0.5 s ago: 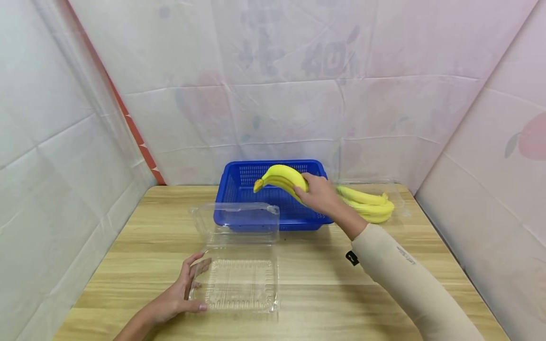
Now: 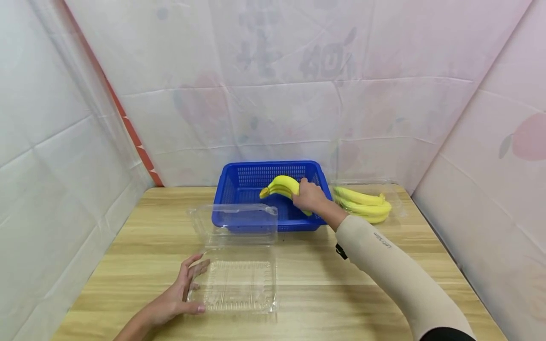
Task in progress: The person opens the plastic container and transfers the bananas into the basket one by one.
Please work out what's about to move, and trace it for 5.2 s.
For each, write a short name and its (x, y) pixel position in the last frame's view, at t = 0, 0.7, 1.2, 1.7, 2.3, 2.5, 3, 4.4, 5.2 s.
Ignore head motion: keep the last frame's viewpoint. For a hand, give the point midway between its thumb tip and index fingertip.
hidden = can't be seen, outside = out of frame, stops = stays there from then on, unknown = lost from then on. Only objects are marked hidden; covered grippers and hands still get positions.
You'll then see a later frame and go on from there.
bunch of yellow bananas: (288, 188) (292, 187) (295, 185) (295, 185) (299, 189) stops
right hand: (303, 190) (301, 200) (300, 199) (304, 191) (304, 210) (297, 237) (277, 259) (271, 256) (272, 257)

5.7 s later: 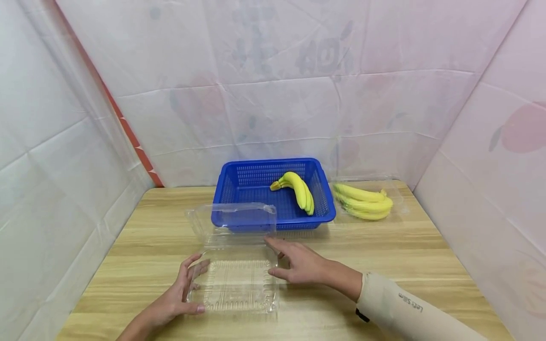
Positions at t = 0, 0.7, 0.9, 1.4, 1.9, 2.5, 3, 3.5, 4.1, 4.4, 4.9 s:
empty clear plastic clamshell container: (235, 263) (234, 264) (235, 263) (234, 263) (233, 263) (231, 264) (225, 262) (211, 263) (195, 263) (184, 262) (175, 255)
left hand: (204, 282) (203, 281) (204, 281) (203, 281) (202, 281) (200, 282) (193, 279) (181, 276) (165, 275) (153, 270) (140, 261)
right hand: (271, 257) (270, 256) (271, 256) (270, 256) (269, 256) (266, 256) (258, 257) (245, 256) (229, 256) (216, 255) (203, 247)

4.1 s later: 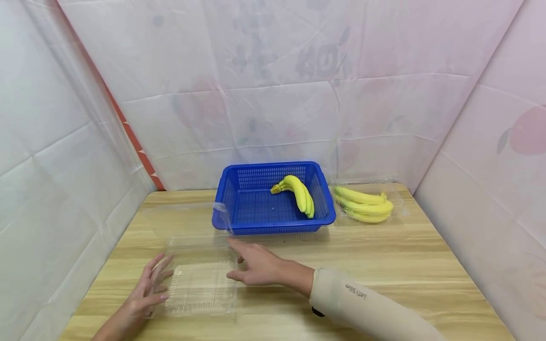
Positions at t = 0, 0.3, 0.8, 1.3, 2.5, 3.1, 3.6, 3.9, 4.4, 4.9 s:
empty clear plastic clamshell container: (195, 264) (185, 263) (176, 256) (175, 248) (177, 247) (179, 242) (181, 234) (183, 230) stops
left hand: (166, 277) (154, 271) (141, 263) (138, 260) (136, 254) (141, 249) (142, 243) (146, 236) stops
right hand: (229, 258) (217, 257) (204, 249) (203, 242) (203, 255) (204, 256) (206, 245) (206, 246) (208, 245) (208, 241)

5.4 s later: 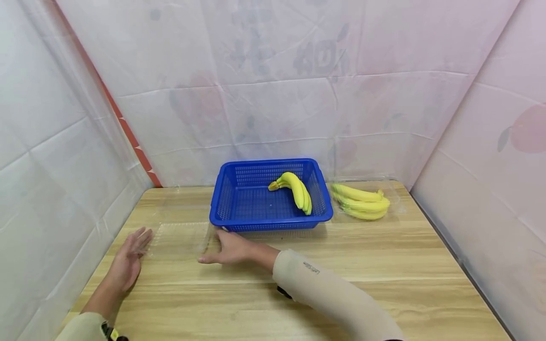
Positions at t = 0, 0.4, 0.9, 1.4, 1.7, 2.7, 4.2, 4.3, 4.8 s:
left hand: (140, 232) (126, 239) (145, 265) (214, 263) (240, 254) (273, 249) (333, 230) (336, 228) (343, 215)
right hand: (208, 241) (223, 256) (272, 258) (319, 249) (346, 237) (386, 215) (402, 191) stops

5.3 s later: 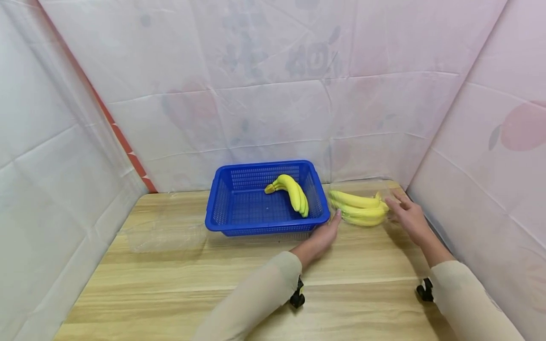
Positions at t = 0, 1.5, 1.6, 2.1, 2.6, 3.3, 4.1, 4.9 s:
clear plastic clamshell container with bananas: (361, 206) (365, 230) (366, 233) (363, 248) (348, 255) (326, 258) stops
bunch of yellow bananas: (358, 208) (364, 235) (365, 239) (362, 253) (345, 260) (323, 264) stops
left hand: (342, 213) (351, 232) (352, 236) (350, 257) (331, 266) (305, 266) (300, 266) (300, 266)
right hand: (399, 196) (409, 222) (408, 225) (405, 237) (387, 244) (362, 246) (365, 259) (367, 261)

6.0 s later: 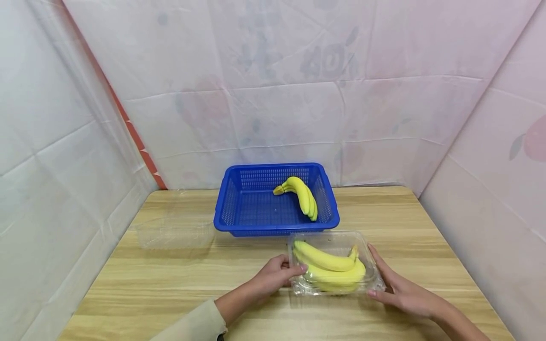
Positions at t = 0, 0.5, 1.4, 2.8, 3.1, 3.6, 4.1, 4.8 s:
left hand: (308, 271) (303, 256) (360, 273) (362, 270) unknown

